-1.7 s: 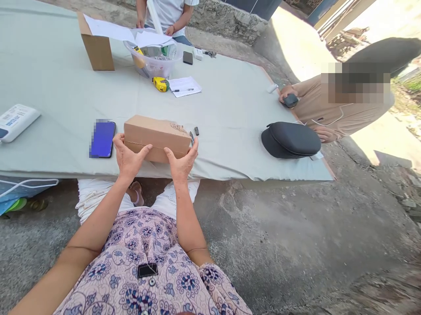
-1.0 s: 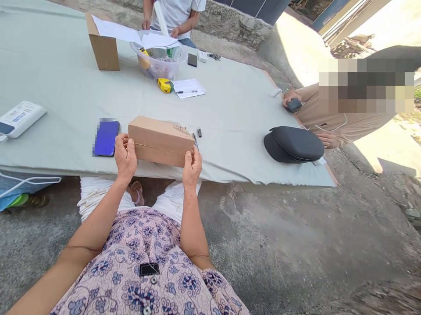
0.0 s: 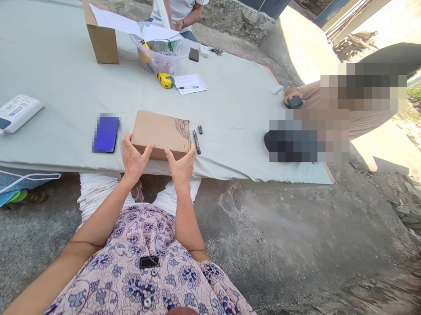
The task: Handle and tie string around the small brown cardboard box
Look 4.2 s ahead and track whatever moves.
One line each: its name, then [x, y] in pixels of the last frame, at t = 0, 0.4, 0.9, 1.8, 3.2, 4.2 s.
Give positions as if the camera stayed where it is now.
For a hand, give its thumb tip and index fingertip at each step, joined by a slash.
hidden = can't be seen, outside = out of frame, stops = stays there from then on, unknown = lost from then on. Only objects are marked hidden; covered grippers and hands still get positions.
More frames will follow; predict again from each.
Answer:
small brown cardboard box with scribbles: [161, 135] [161, 134] [163, 129] [161, 132] [160, 138] [159, 149]
left hand: [153, 145]/[133, 135] [154, 148]/[133, 134] [141, 149]/[132, 140] unknown
right hand: [165, 148]/[190, 143] [170, 147]/[189, 143] [181, 156]/[183, 152] [191, 145]/[185, 151] [194, 133]/[189, 129] [195, 145]/[190, 134]

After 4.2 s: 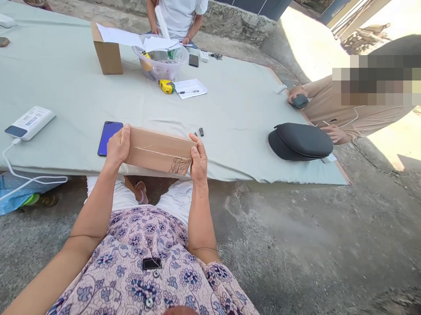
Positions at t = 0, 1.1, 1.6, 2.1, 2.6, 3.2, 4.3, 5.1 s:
small brown cardboard box with scribbles: [160, 151] [161, 140] [165, 140] [166, 139] [173, 125] stops
left hand: [128, 123]/[132, 138] [151, 148]/[145, 111] [155, 157]/[151, 131] [157, 165]/[149, 135] [161, 148]/[154, 126] [160, 151]/[150, 128] stops
right hand: [194, 146]/[190, 136] [155, 133]/[159, 122] [185, 152]/[189, 127] [170, 163]/[179, 149] [173, 149]/[183, 136] [172, 154]/[180, 143] stops

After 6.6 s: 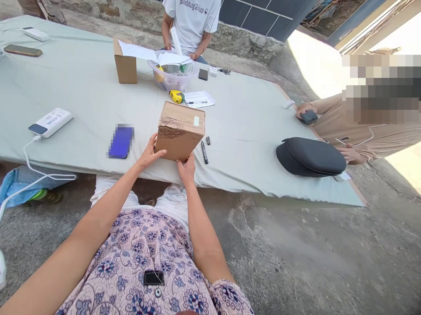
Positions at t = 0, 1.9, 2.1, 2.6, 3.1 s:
black marker pen: [204, 152] [216, 153] [231, 153] [174, 157] [165, 162]
left hand: [166, 151]/[158, 130] [170, 163]/[166, 134] [170, 162]/[168, 138] [170, 160]/[167, 139] [169, 159]/[167, 139]
right hand: [179, 161]/[185, 149] [213, 155]/[214, 151] [223, 156]/[230, 151] [173, 154]/[173, 154] [166, 165]/[163, 160]

